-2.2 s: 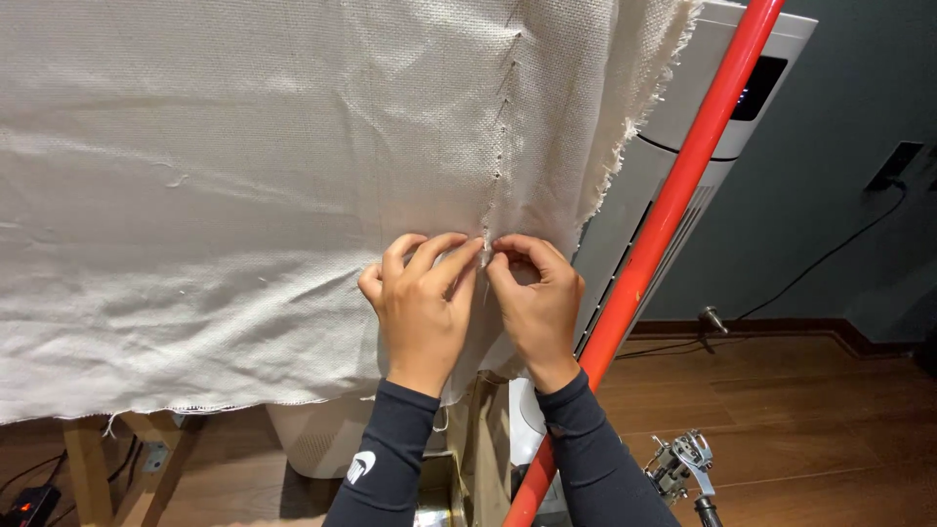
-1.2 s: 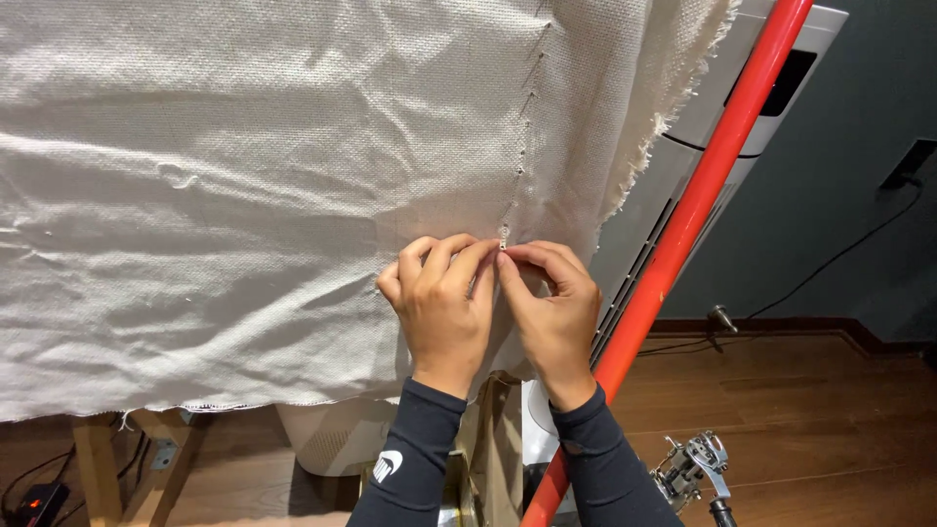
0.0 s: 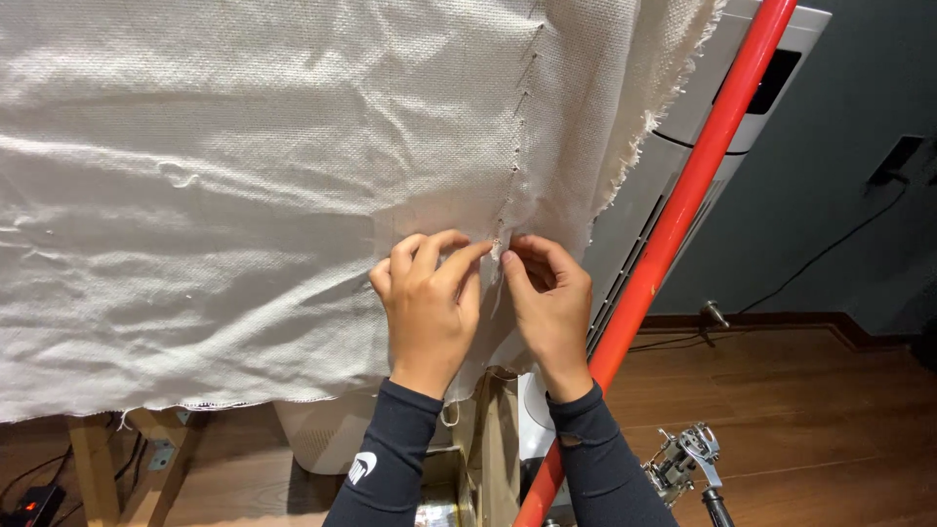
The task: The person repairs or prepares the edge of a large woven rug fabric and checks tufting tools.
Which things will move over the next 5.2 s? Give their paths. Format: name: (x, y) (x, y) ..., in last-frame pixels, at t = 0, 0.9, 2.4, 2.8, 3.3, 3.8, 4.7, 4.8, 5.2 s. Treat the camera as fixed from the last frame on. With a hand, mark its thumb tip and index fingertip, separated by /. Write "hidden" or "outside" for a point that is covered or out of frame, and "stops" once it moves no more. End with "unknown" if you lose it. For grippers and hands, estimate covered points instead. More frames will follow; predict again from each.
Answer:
red-handled straw broom: (659, 261) (659, 261) (659, 261) (659, 261) (659, 261) (594, 341) (564, 285) (598, 257) (814, 114)
yellow tin dustpan with blue scoop inside: (436, 495) (436, 495) (436, 495) (436, 495) (436, 495) (436, 495) outside (408, 519) (465, 491)
left hand: (477, 268)/(487, 247) (482, 275)/(491, 250) (482, 285)/(490, 252) (477, 280)/(484, 248) (487, 293)/(477, 275) (535, 389)/(527, 375) (544, 391)/(524, 365) (565, 374)/(549, 360) (749, 281)/(708, 275)
right hand: (509, 256)/(513, 240) (501, 263)/(504, 254) (496, 281)/(498, 265) (494, 277)/(495, 263) (511, 271)/(516, 255) (648, 292)/(626, 286) outside/(461, 526) outside outside

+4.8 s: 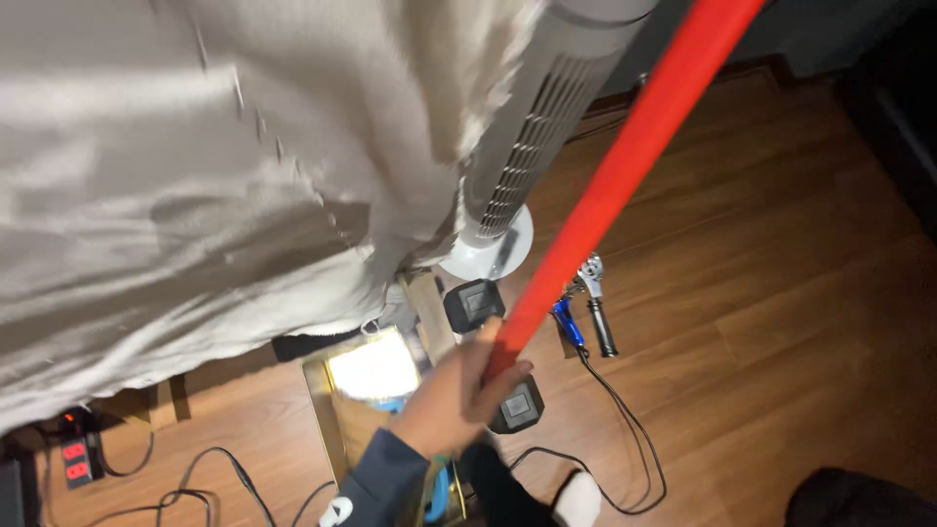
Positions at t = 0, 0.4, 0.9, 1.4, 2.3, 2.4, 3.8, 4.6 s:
red-handled straw broom: (578, 242) (936, 104) outside hidden outside outside outside outside
yellow tin dustpan with blue scoop inside: (381, 410) (430, 387) (611, 512) outside (828, 474) (836, 469) (842, 482) (842, 482)
left hand: (526, 370)/(509, 338) (786, 356)/(726, 306) outside unknown
right hand: (438, 422)/(440, 409) (510, 472)/(510, 458) outside outside (824, 479)/(842, 488) (843, 478)/(860, 486) outside outside

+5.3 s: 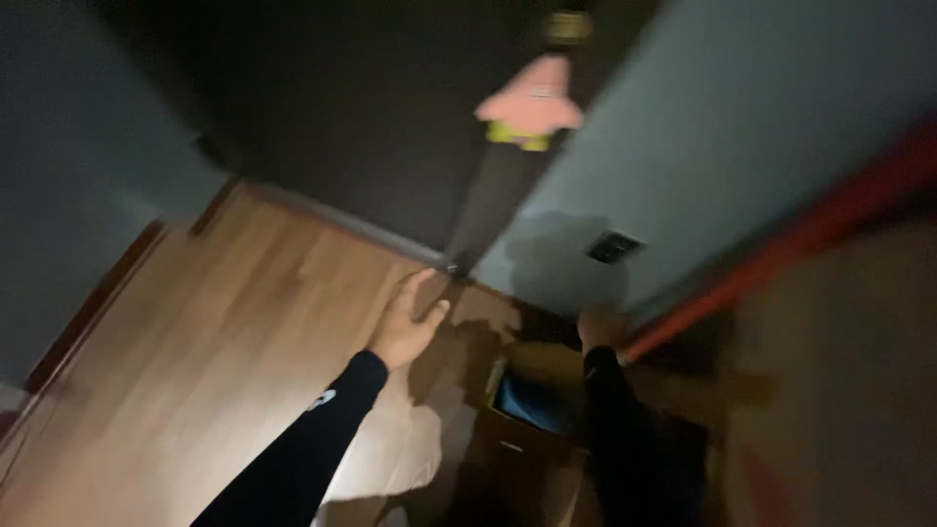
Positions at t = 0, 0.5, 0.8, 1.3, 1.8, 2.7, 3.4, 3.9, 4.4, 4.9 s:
left hand: (443, 303)/(432, 269) (311, 451)/(283, 439) outside outside outside outside outside outside outside outside
right hand: (591, 307)/(593, 319) (420, 281)/(443, 263) (291, 358)/(311, 332) outside/(207, 524) outside outside outside outside outside outside

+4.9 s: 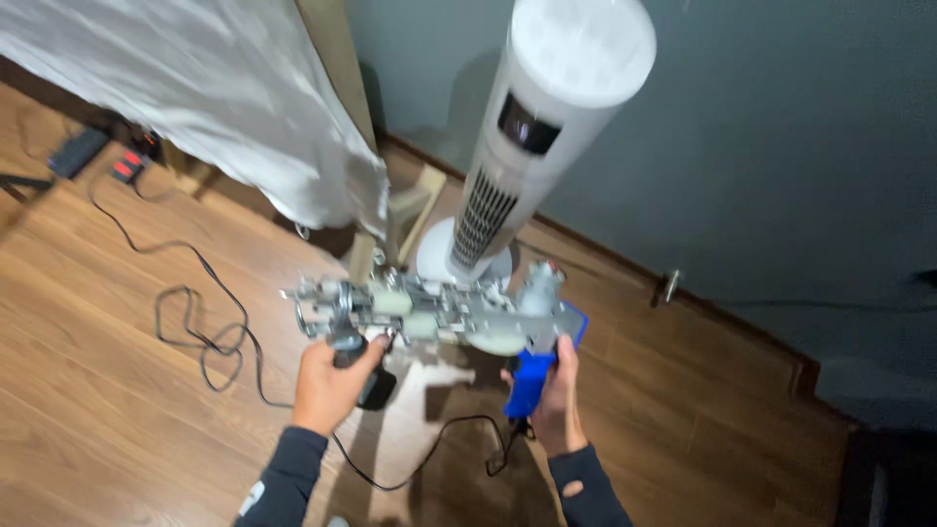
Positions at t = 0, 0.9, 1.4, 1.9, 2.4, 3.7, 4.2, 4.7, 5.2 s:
silver and blue tufting gun: (447, 315) (170, 287) outside outside hidden hidden hidden hidden hidden
black power cord with adapter: (212, 337) (212, 337) (212, 337) (212, 337) (212, 337) (192, 396) outside outside (2, 372)
left hand: (381, 345)/(374, 349) outside outside outside outside unknown
right hand: (568, 338)/(528, 334) (260, 482)/(266, 439) unknown

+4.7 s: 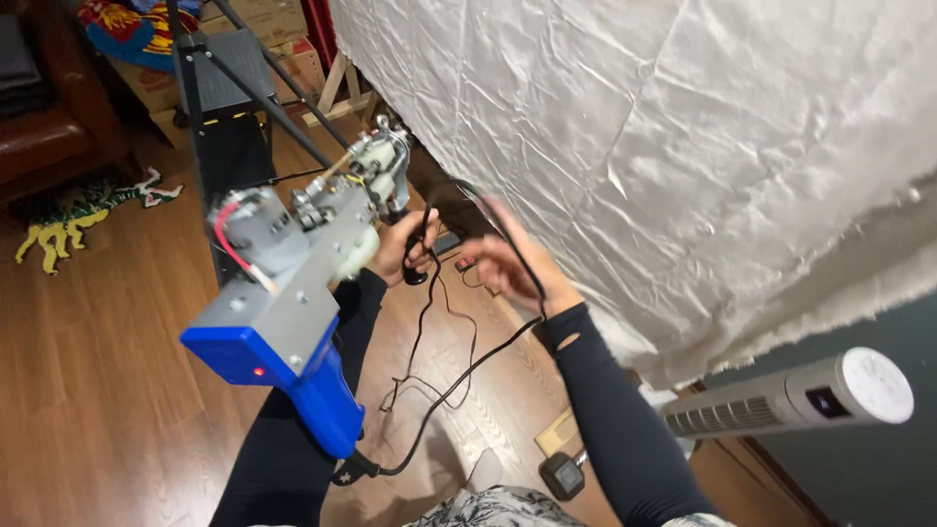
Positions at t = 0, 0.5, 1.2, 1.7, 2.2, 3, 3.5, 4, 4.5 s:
silver and blue tufting gun: (300, 271) (176, 195) (312, 182) (332, 186) (248, 107) (222, 102) (284, 145) (278, 117) (234, 45)
black power cord with adapter: (468, 198) (413, 302) (462, 132) (432, 163) (442, 219) (429, 176) (455, 107) (505, 99) (474, 101)
left hand: (427, 212)/(424, 242) (346, 119)/(341, 149) (408, 143)/(421, 153) (415, 98)/(431, 113) (397, 65)/(417, 82) (358, 79)/(375, 97) (416, 144)/(451, 145) (435, 103)/(421, 125) (413, 57)/(398, 86)
right hand: (478, 253)/(466, 214) (508, 291)/(507, 299) (448, 62)/(444, 83) (483, 172)/(482, 169) (411, 284)/(418, 281) (506, 204)/(509, 227) outside/(461, 24) (547, 155)/(528, 182) (432, 207)/(438, 214)

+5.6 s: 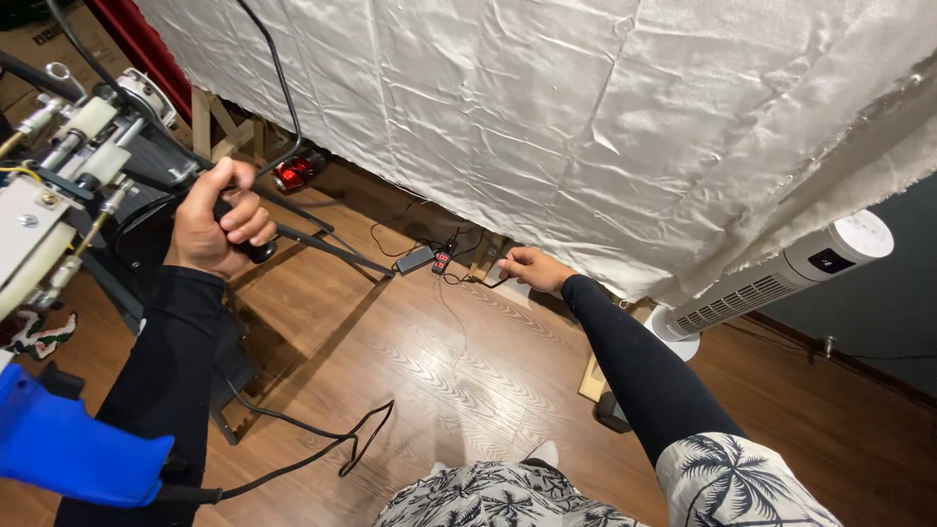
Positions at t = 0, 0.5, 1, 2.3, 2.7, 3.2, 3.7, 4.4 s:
silver and blue tufting gun: (37, 242) (149, 345) (197, 364) outside (213, 398) (276, 349) (308, 333) (300, 344)
black power cord with adapter: (293, 146) (451, 202) (408, 186) (350, 279) (342, 267) (340, 271) (332, 270) (331, 265)
left hand: (222, 159)/(241, 187) (308, 246)/(334, 234) (330, 276)/(355, 265) (255, 272)/(283, 253) (327, 288)/(345, 278) (339, 270)/(353, 276) (333, 270)/(343, 276) (332, 260)/(339, 272)
right hand: (499, 264)/(512, 274) (484, 236)/(482, 249) (393, 174)/(394, 199) (361, 293)/(356, 297) (358, 283)/(346, 297) (352, 293)/(349, 302) (351, 302)/(349, 301) (348, 290)/(350, 290)

